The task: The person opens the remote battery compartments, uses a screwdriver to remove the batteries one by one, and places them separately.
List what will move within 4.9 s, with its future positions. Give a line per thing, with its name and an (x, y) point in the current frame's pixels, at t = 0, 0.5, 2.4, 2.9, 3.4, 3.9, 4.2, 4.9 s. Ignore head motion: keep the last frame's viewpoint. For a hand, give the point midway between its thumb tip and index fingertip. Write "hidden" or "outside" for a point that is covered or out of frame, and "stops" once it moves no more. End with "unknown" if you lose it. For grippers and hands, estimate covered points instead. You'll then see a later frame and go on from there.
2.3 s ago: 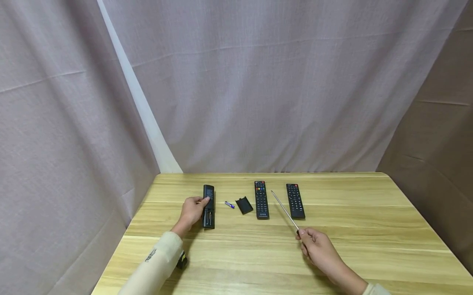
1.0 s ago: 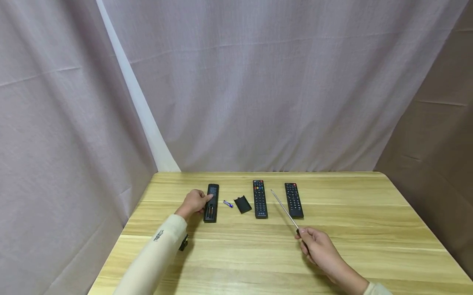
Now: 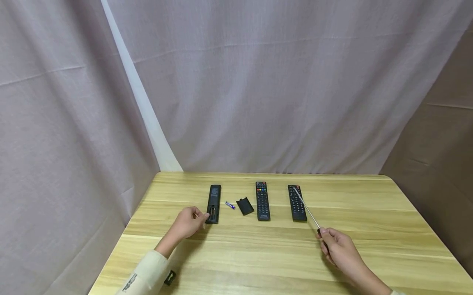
black and yellow screwdriver: (316, 223) (324, 221) (365, 215) stops
left hand: (214, 216) (212, 218) (216, 219) (219, 217) (219, 217) (240, 214) (264, 202) (272, 195)
right hand: (324, 231) (334, 231) (371, 221) unknown

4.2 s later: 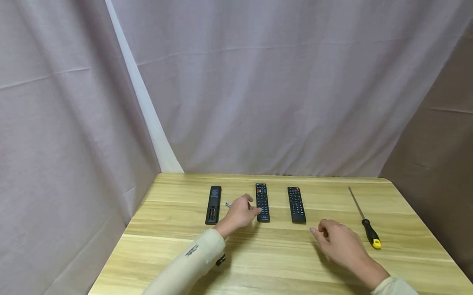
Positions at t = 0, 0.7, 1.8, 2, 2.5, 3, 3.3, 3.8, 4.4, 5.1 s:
black remote with white back label: (262, 202) (263, 201) (252, 204) (251, 204) (256, 208) (259, 209) (261, 212) (261, 213) (257, 213) (251, 212)
black battery cover with white dot: hidden hidden (258, 221) (257, 222) (262, 226) (265, 228) (266, 230) (265, 232) (268, 229) (275, 233)
left hand: (264, 203) (271, 196) (260, 195) (260, 197) (265, 202) (268, 203) (270, 207) (270, 210) (267, 209) (259, 209)
right hand: (321, 232) (323, 231) (305, 232) (294, 232) (270, 218) (271, 220) (272, 222) (272, 223) (273, 221) (278, 233)

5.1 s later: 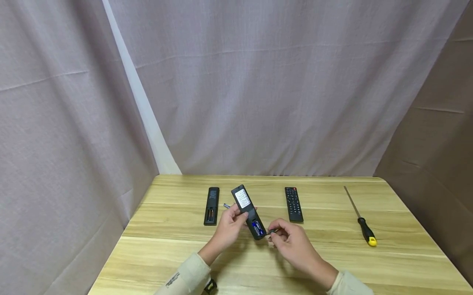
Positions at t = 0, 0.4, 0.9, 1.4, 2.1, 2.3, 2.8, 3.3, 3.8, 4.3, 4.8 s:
black remote with white back label: (249, 211) (242, 211) (241, 210) (241, 209) (237, 208) (236, 207) (231, 204) (229, 203) stops
black battery cover with white dot: (273, 232) (273, 232) (273, 232) (274, 218) (275, 210) stops
blue battery: (259, 227) (252, 227) (250, 225) (251, 223) (248, 221) (247, 220) (241, 218) stops
blue battery: (256, 229) (249, 228) (247, 227) (248, 225) (245, 223) (244, 222) (239, 220) stops
left hand: (257, 208) (251, 208) (249, 206) (249, 205) (245, 204) (244, 203) (238, 202) (237, 201) stops
right hand: (276, 232) (280, 235) (281, 238) (285, 229) (286, 217) (290, 216) (311, 228) (326, 229) (369, 219) (371, 230) (372, 226)

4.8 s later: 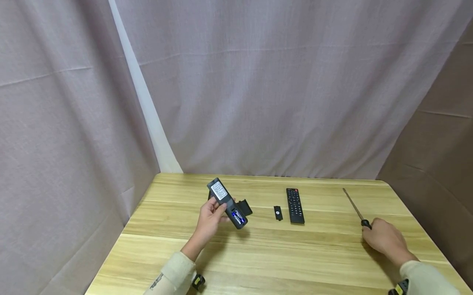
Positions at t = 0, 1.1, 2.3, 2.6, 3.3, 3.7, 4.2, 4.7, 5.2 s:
black and yellow screwdriver: (363, 219) (292, 230) (288, 226) (287, 228) (286, 229) (284, 229) (288, 229) stops
black remote with white back label: (228, 203) (230, 195) (236, 194) (232, 193) (230, 192) (237, 196) (232, 196) stops
blue battery: (239, 216) (243, 206) (248, 203) (246, 201) (244, 199) (258, 213) hidden hidden hidden
blue battery: (237, 218) (240, 208) (247, 206) (244, 204) (241, 202) (248, 207) (245, 205) stops
left hand: (235, 199) (237, 190) (243, 188) (239, 188) (236, 187) (241, 191) (238, 191) stops
right hand: (374, 229) (311, 238) (305, 234) (303, 236) (303, 238) (300, 238) (303, 241) (305, 239) (304, 237)

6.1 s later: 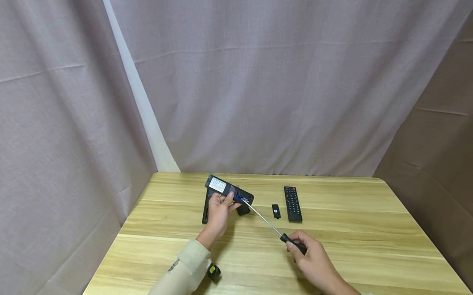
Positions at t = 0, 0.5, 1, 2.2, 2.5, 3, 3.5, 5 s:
black and yellow screwdriver: (276, 230) (267, 228) (264, 229) (259, 227) (258, 228) (259, 225) (255, 228) (254, 226)
right hand: (293, 241) (282, 240) (277, 240) (272, 237) (269, 238) (267, 237) stops

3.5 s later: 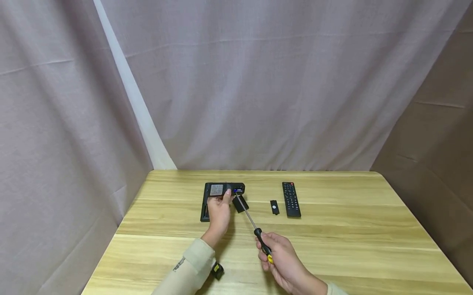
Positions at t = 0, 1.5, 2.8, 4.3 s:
black and yellow screwdriver: (254, 226) (253, 224) (261, 222) (268, 227)
right hand: (265, 235) (264, 234) (275, 235) (282, 237)

